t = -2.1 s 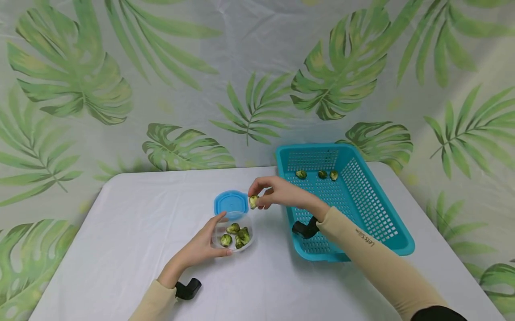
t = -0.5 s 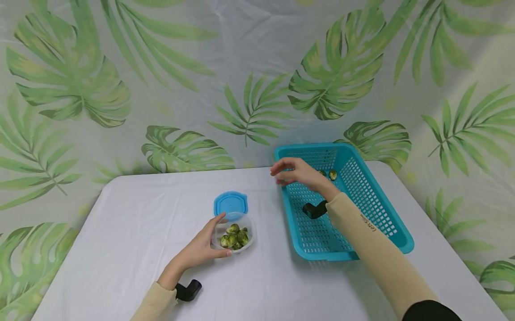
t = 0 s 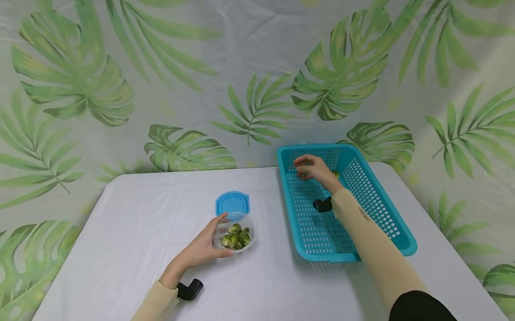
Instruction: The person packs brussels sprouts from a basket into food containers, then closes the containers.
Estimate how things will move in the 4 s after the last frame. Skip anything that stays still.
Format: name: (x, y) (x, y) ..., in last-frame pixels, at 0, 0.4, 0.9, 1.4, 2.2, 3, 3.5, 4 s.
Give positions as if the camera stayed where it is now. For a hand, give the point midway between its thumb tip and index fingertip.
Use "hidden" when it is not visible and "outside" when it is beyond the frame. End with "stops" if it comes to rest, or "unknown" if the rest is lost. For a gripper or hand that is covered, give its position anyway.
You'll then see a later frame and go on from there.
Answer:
green brussels sprout half: (303, 176) (303, 176) (303, 174) (304, 174) (283, 171) (241, 219) hidden hidden
right hand: (299, 165) (303, 169) (307, 174) (307, 173) (287, 171) (246, 216) (270, 189) (306, 165)

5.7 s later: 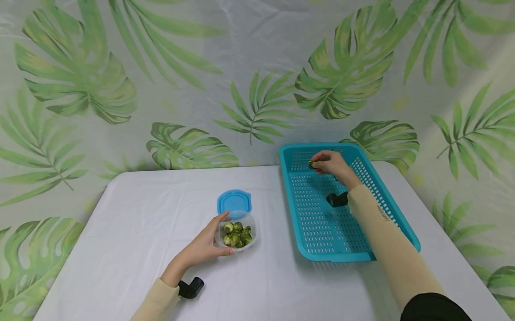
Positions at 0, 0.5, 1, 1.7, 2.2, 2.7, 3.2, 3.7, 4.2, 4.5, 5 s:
dark green brussels sprout half: (312, 164) (277, 181) (250, 210) (245, 224) stops
yellow-green brussels sprout half: (339, 176) (339, 176) (339, 176) (339, 176) (339, 176) (339, 176) (339, 176) (337, 176) (332, 173) (323, 169) (291, 177)
right hand: (315, 162) (281, 178) (253, 207) (265, 195) (305, 163) (332, 160) (340, 167) (335, 175) (331, 170) (322, 165) (293, 172)

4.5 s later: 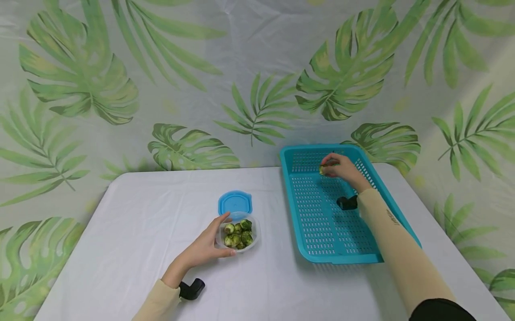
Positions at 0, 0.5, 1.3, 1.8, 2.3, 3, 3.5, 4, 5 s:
yellow-green brussels sprout half: (323, 170) (292, 178) (242, 219) (237, 230) (237, 230) (237, 230) (237, 230) hidden hidden
blue plastic container lid: (235, 205) (235, 205) (235, 205) (235, 205) (235, 205) (235, 203) (236, 194) (238, 220) (239, 230)
left hand: (237, 229) (237, 229) (237, 228) (237, 229) (221, 204) (222, 195) (225, 197) (228, 221) (237, 230)
right hand: (323, 166) (294, 173) (246, 214) (247, 207) (253, 197) (256, 196) (260, 191) (260, 211) (258, 220)

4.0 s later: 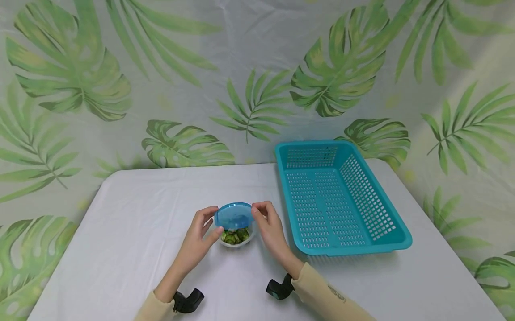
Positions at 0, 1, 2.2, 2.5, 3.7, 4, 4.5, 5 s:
blue plastic container lid: (234, 216) (235, 226) (233, 219) (233, 227) stops
left hand: (224, 217) (233, 226) (220, 211) (221, 217) (228, 223) (228, 222) (233, 223) (233, 223)
right hand: (256, 207) (254, 216) (250, 204) (250, 209) stops

